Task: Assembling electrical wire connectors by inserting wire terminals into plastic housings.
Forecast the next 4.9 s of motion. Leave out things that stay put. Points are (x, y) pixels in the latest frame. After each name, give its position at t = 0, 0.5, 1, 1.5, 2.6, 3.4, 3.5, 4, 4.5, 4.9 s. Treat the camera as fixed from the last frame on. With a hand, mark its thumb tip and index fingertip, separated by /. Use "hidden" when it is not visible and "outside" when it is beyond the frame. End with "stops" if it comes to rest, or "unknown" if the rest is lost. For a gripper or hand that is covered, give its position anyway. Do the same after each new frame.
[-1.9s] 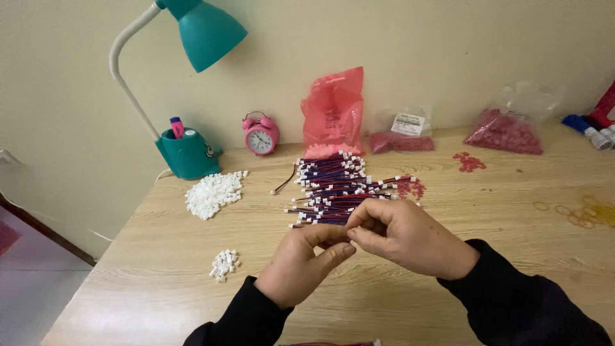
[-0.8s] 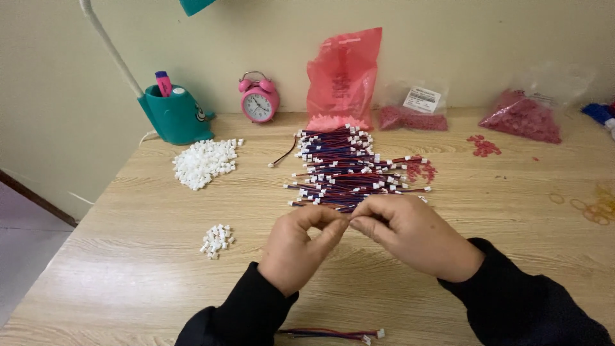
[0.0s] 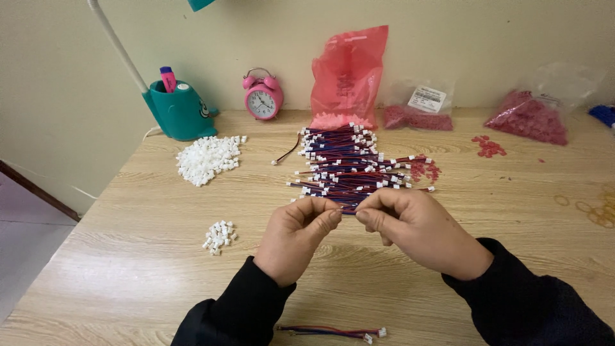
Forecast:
red, blue and black cable with white plug: (350, 211) (345, 219) (349, 235) (347, 241) stops
left hand: (341, 212)/(342, 210) (337, 214)/(338, 215) (238, 220)/(238, 216) (240, 237)/(234, 241) (328, 237)/(331, 228) (333, 240)/(336, 231) stops
right hand: (360, 210)/(358, 222) (353, 224)/(347, 225) (351, 236)/(352, 243) (348, 240)/(354, 250) stops

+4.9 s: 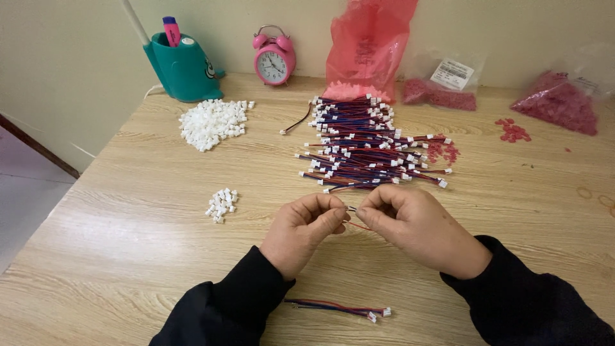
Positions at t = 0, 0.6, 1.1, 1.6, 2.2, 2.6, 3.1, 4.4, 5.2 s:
left hand: (345, 211)/(345, 208) (334, 204)/(338, 199) (337, 208)/(342, 202) (339, 211)/(344, 201) (340, 213)/(345, 204) (340, 213)/(345, 206) (340, 213)/(345, 205) (332, 203)/(338, 197) (336, 207)/(340, 201)
right hand: (362, 214)/(363, 219) (361, 217)/(365, 221) (361, 218)/(364, 221) (363, 215)/(367, 219) (364, 220)/(370, 222) (364, 222)/(370, 225) (362, 220)/(367, 230) (350, 225)/(347, 230) (360, 211)/(362, 216)

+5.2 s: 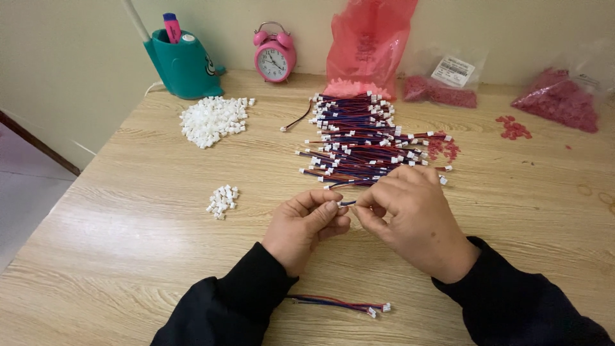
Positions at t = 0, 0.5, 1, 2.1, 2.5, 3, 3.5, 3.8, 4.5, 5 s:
red, blue and black cable with white plug: (357, 204) (354, 205) (355, 213) (339, 214) (339, 214) (339, 214) hidden hidden hidden hidden
red, blue and black cable with white plug: (339, 302) (339, 302) (339, 302) (357, 271) (376, 238) (424, 196) (333, 154) (347, 180) (354, 196) (358, 186)
small white connector housing: (339, 204) (341, 205) (339, 202) hidden hidden (314, 206) hidden hidden hidden hidden
left hand: (335, 203)/(340, 197) (336, 205)/(340, 198) (335, 204)/(339, 199) (351, 214)/(357, 207) (363, 233)/(367, 209) (346, 267)/(346, 264) (339, 175)/(350, 163) (343, 187)/(341, 169) (355, 205)/(357, 195) (324, 186)/(331, 188)
right hand: (359, 207)/(361, 211) (354, 207)/(357, 211) (351, 214)/(349, 204) (400, 284)/(400, 274) (396, 248)/(397, 239) (443, 198)/(442, 197) (351, 162)/(353, 157) (361, 185)/(361, 177) (357, 202)/(356, 191) (392, 187)/(389, 177)

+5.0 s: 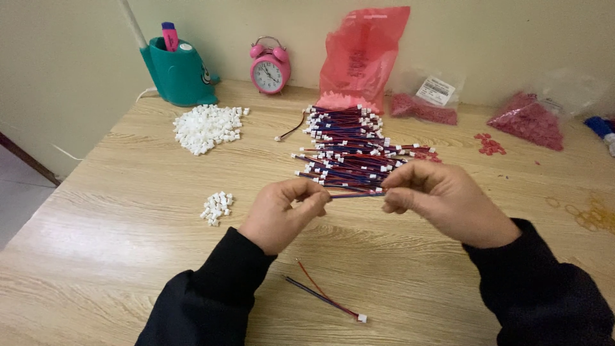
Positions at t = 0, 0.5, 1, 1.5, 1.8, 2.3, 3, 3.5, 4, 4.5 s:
red, blue and black cable with white plug: (356, 195) (355, 205) (355, 193) (354, 197) (353, 199) (353, 199) (353, 203) (358, 203) (355, 204) (347, 222)
left hand: (322, 195)/(329, 197) (340, 208)/(342, 218) (327, 188)/(334, 190) (337, 199)/(337, 195) (340, 199)/(340, 197) (341, 200)/(342, 198) (341, 203)/(342, 201) (341, 204)/(344, 201) (349, 208)/(353, 207) (301, 246)/(304, 233)
right hand: (387, 197)/(384, 187) (355, 209)/(359, 202) (372, 195)/(371, 202) (368, 197)/(368, 205) (364, 206)/(360, 205) (366, 199)/(362, 200) (358, 214)/(355, 215) (368, 200)/(366, 201) (361, 211)/(350, 208) (348, 223)/(350, 231)

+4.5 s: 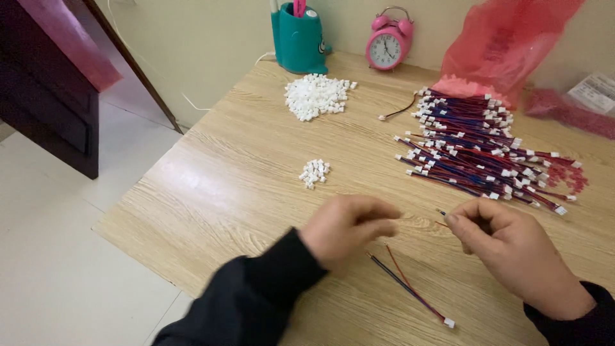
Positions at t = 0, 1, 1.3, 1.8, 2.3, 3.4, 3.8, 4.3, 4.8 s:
red, blue and black cable with white plug: (450, 220) (446, 229) (456, 226) (451, 230) (452, 230) (457, 231) (454, 227) stops
small white connector housing: hidden (404, 197) (437, 213) (436, 219) stops
left hand: (396, 230)/(400, 218) (402, 205)/(407, 196) (431, 215)/(435, 205) (431, 218)/(437, 212) (430, 220)/(436, 213) (431, 220)/(436, 214) (431, 221)/(437, 221) (438, 222)/(438, 224) (437, 221)/(437, 219)
right hand: (451, 221)/(450, 230) (448, 226)/(444, 229) (456, 224)/(454, 230) (454, 228)/(453, 235) (457, 226)/(457, 233) stops

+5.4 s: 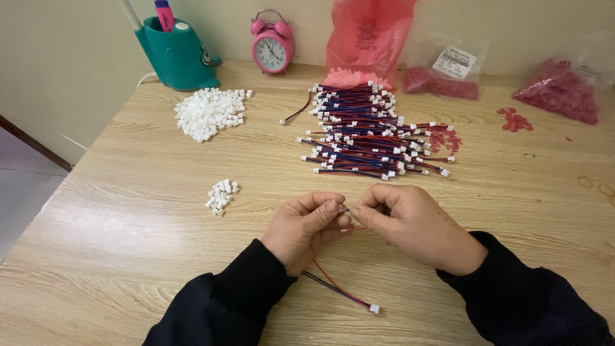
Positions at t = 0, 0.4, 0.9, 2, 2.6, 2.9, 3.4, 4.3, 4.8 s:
red, blue and black cable with white plug: (353, 213) (356, 213) (357, 214) (357, 213) (355, 216) (354, 213) (354, 215) (354, 202) (356, 202)
small white connector housing: (342, 208) (343, 208) (345, 209) (344, 209) (346, 213) (344, 209) (346, 210) (334, 199) (336, 201)
right hand: (359, 212)/(360, 219) (357, 210)/(359, 216) (357, 213)/(362, 219) (359, 211)/(363, 219) (356, 212)/(358, 222) (357, 211)/(359, 216) (356, 210)/(356, 216) (349, 208)/(347, 212) (358, 208)/(364, 216)

